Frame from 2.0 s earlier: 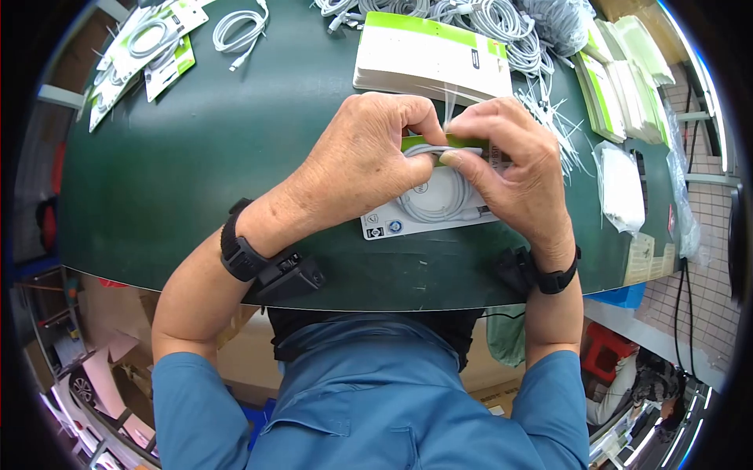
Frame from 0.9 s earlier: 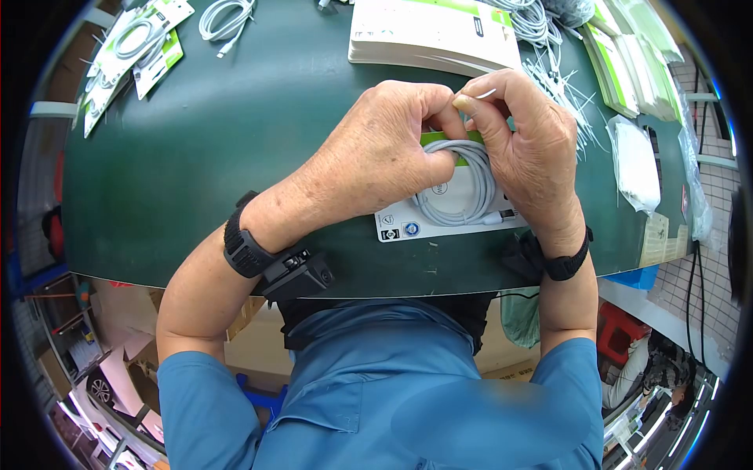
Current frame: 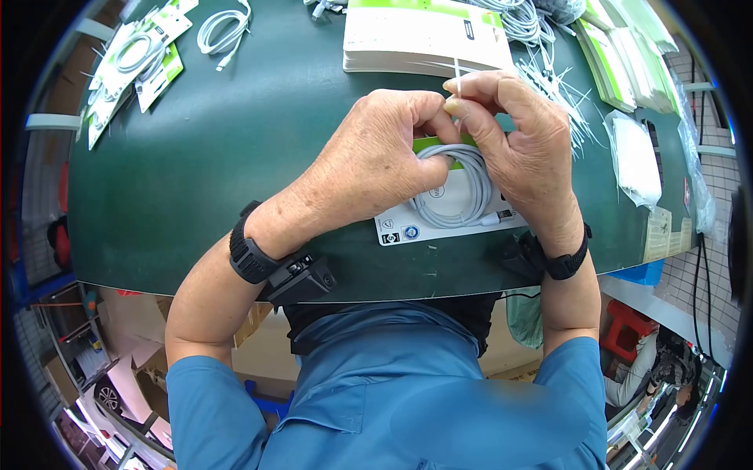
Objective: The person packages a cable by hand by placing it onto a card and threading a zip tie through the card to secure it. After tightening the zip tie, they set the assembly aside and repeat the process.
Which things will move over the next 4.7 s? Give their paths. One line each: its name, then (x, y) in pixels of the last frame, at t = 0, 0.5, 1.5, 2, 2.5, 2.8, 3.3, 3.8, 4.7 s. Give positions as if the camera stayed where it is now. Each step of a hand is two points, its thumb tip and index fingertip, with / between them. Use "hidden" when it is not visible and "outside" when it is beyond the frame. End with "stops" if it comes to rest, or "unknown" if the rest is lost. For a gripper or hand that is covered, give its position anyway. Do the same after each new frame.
green and white packaging card: (454, 188) (448, 177) (445, 168) (439, 165) stops
coiled white USB cable: (451, 187) (443, 175) (441, 169) (435, 166) stops
white zip tie: (458, 89) (463, 129) (471, 142) (458, 149) (453, 148) (451, 148) (448, 150) (444, 151) (454, 145)
left hand: (435, 160)/(443, 149) (436, 149)/(441, 128) (429, 136)/(449, 126) (417, 139)/(441, 122) (413, 139)/(438, 122) stops
right hand: (451, 106)/(459, 94) (460, 136)/(450, 117) (476, 158)/(479, 156) (453, 174)/(472, 174) (448, 168)/(470, 179) (446, 171)/(465, 179) (443, 181)/(458, 187) (441, 182)/(457, 189) (451, 159)/(471, 165)

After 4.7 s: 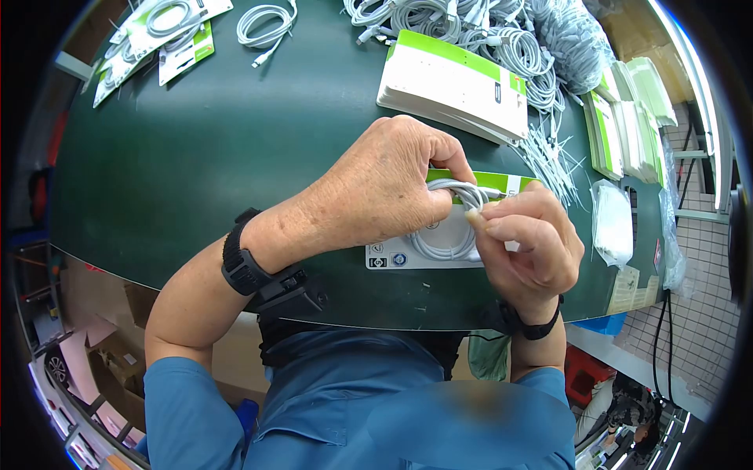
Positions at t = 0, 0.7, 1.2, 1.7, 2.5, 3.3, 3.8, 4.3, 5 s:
green and white packaging card: (452, 220) (462, 223) (494, 226) (488, 248) (488, 257) (506, 168) (503, 127) (511, 121) (524, 104)
coiled white USB cable: (447, 220) (451, 222) (467, 228) (461, 244) (471, 254) (481, 180) (475, 151) (500, 149) (504, 127)
white zip tie: (478, 206) (470, 200) (448, 202) (450, 221) (473, 198) hidden hidden hidden hidden
left hand: (437, 192)/(459, 183) (444, 196)/(466, 189) (447, 199)/(484, 191) (442, 211)/(485, 211) (468, 260)/(497, 233) (472, 164)/(483, 119) (475, 135)/(471, 110) (480, 135)/(491, 117) (513, 107)/(516, 79)
right hand: (470, 216)/(491, 227) (480, 215)/(488, 214) (476, 253)/(466, 199) (466, 222)/(475, 207) (491, 194)/(495, 192) (564, 136)/(549, 133) (518, 163)/(508, 123) (548, 143)/(513, 107) (554, 123)/(532, 89)

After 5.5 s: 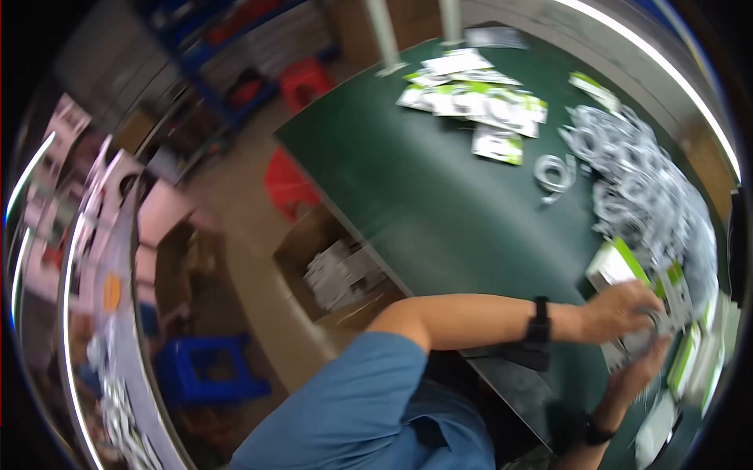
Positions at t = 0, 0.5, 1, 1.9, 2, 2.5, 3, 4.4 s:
green and white packaging card: (647, 317) (644, 322) (643, 336) (654, 342) (653, 342) (657, 344) (659, 345) (681, 370)
coiled white USB cable: (638, 333) (629, 336) (631, 342) (643, 355) (642, 356) (647, 356) (651, 353) (671, 376)
left hand: (644, 324)/(655, 308) (642, 323)/(651, 317) (641, 327)/(651, 322) (614, 364)/(626, 362) (614, 363)/(627, 362) (624, 364)/(632, 368) (631, 376)/(638, 376) (669, 355)/(667, 338)
right hand: (664, 344)/(665, 332) (651, 330)/(656, 318) (656, 330)/(662, 318) (670, 336)/(668, 319) (670, 335)/(669, 317) (675, 339)/(674, 322) (677, 342)/(677, 327) (697, 371)/(697, 358)

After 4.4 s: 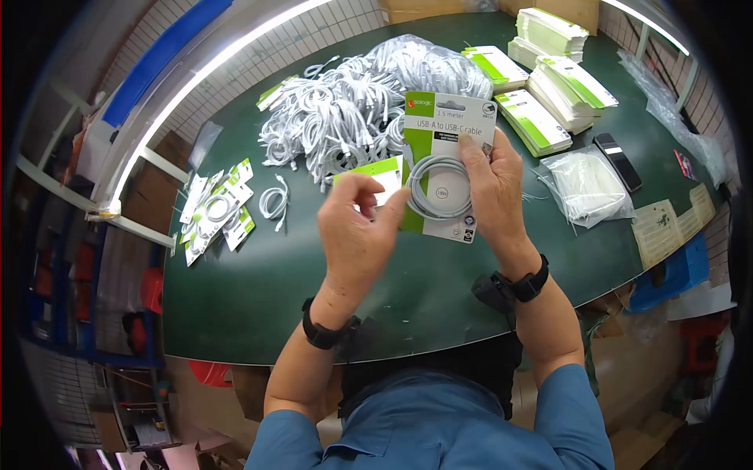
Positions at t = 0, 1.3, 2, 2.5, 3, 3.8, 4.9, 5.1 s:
green and white packaging card: (445, 168) (566, 172) (557, 182) (547, 220) (522, 237) (420, 167) (376, 162) (394, 150)
coiled white USB cable: (441, 187) hidden hidden (530, 235) (511, 248) (419, 184) (374, 184) (389, 169)
left hand: (399, 192)/(376, 191) (543, 187)/(548, 179) (529, 198)/(517, 195) (518, 230)/(520, 208) (486, 237)/(496, 219) (399, 185)/(406, 167) (365, 174)/(364, 152) (379, 179)/(354, 142)
right hand: (463, 138)/(454, 133) (598, 248)/(615, 264) (586, 239)/(597, 245) (584, 230)/(582, 223) (547, 242)/(553, 229) (438, 173)/(430, 162) (383, 173)/(381, 154) (407, 158)/(401, 145)

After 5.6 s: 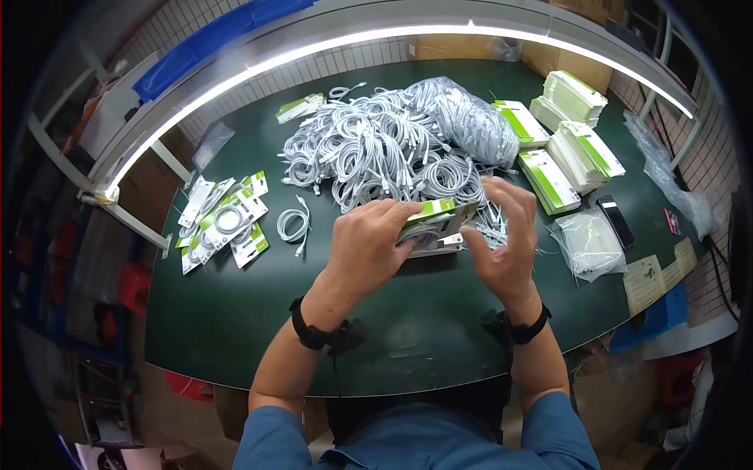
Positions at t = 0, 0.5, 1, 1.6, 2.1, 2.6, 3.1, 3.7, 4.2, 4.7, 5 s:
green and white packaging card: (433, 226) (424, 233) (407, 252) (409, 260) (406, 253) (386, 250) (380, 218) hidden hidden (456, 229) (426, 244)
coiled white USB cable: (420, 236) (428, 238) (408, 258) (410, 267) (412, 260) (385, 252) (373, 224) hidden hidden hidden hidden
left hand: (415, 239)/(419, 213) (400, 232)/(339, 173) (405, 251)/(394, 235) (408, 258)/(397, 238) (397, 251)/(391, 234) (349, 239)/(345, 231) (365, 235)/(356, 212) (497, 251)/(491, 224) (529, 248)/(524, 224) (448, 243)/(450, 225) (429, 267)/(426, 247)
right hand: (465, 225)/(493, 179) (441, 255)/(447, 232) (425, 256)/(433, 224) (417, 257)/(422, 246) (477, 217)/(480, 203) (475, 245)/(476, 243) (484, 234)/(484, 233) (483, 219)/(484, 218) (492, 211)/(494, 213) (505, 211)/(503, 210) (507, 204)/(509, 203)

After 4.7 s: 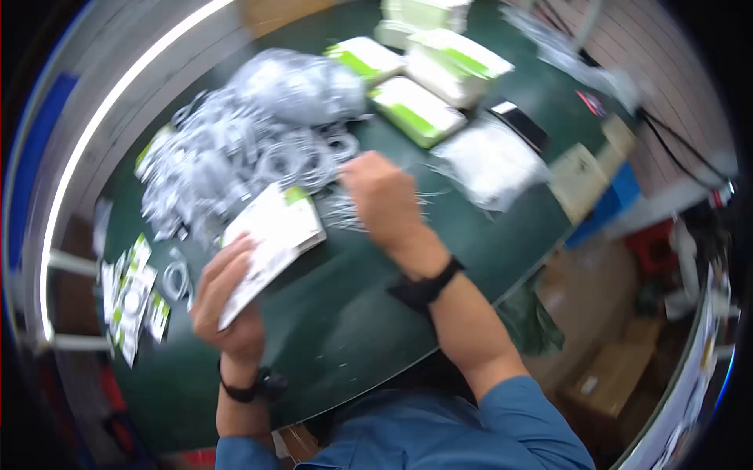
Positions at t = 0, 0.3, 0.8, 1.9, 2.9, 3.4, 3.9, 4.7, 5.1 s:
green and white packaging card: (259, 253) (245, 277) (234, 296) (226, 297) (226, 328) (245, 317) (255, 318) (243, 314) (243, 315)
white zip tie: hidden (342, 179) (320, 252) (256, 323) (267, 314) (255, 312) (246, 311) (242, 322) (244, 327)
left hand: (256, 274)/(248, 252) (261, 299)/(245, 282) (256, 309)/(237, 301) (256, 311)/(233, 315) (253, 335)/(234, 334) (217, 300)/(224, 285) (227, 298)/(232, 282) (229, 303)/(221, 281) (229, 304)/(221, 280)
right hand: (347, 177)/(347, 176) (336, 174)/(340, 170) (300, 221)/(299, 223) (269, 334)/(265, 323) (269, 324)/(260, 318) (260, 293)/(242, 280) (260, 309)/(245, 313) (254, 336)/(250, 334) (251, 343)/(251, 333)

